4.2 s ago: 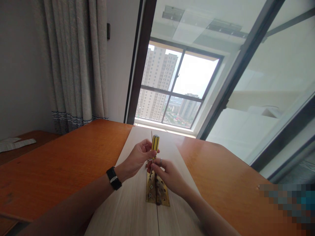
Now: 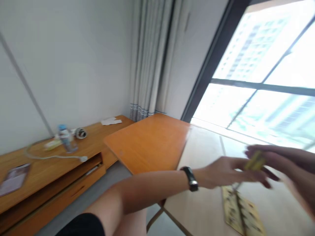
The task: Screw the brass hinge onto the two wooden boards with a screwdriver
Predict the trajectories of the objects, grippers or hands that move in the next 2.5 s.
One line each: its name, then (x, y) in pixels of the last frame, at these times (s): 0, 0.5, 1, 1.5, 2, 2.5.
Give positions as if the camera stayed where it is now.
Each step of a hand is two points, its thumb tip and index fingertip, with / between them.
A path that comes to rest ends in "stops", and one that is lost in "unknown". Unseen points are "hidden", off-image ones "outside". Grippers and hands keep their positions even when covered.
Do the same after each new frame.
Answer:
yellow and black screwdriver: (253, 165) (263, 168) (264, 170) (263, 170) (263, 170) (266, 169)
left hand: (277, 175)/(277, 186) (279, 174)/(266, 189) (279, 177)/(256, 187) (271, 175)/(258, 190) (273, 182)/(254, 189) (271, 174)/(260, 190)

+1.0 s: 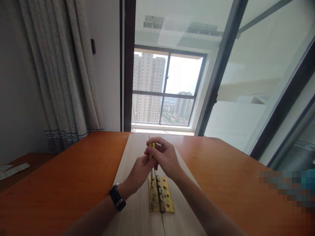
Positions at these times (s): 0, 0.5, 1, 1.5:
right hand: (146, 149)/(147, 145) (151, 147)/(145, 138) (147, 151)/(147, 139) (151, 147)/(150, 137)

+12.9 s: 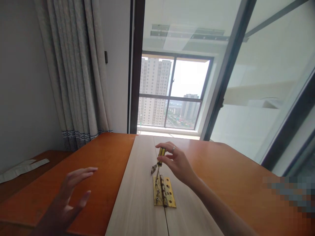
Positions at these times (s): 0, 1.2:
left hand: (101, 181)/(105, 167) (160, 171)/(158, 173)
right hand: (158, 157)/(155, 148) (159, 162)/(163, 140)

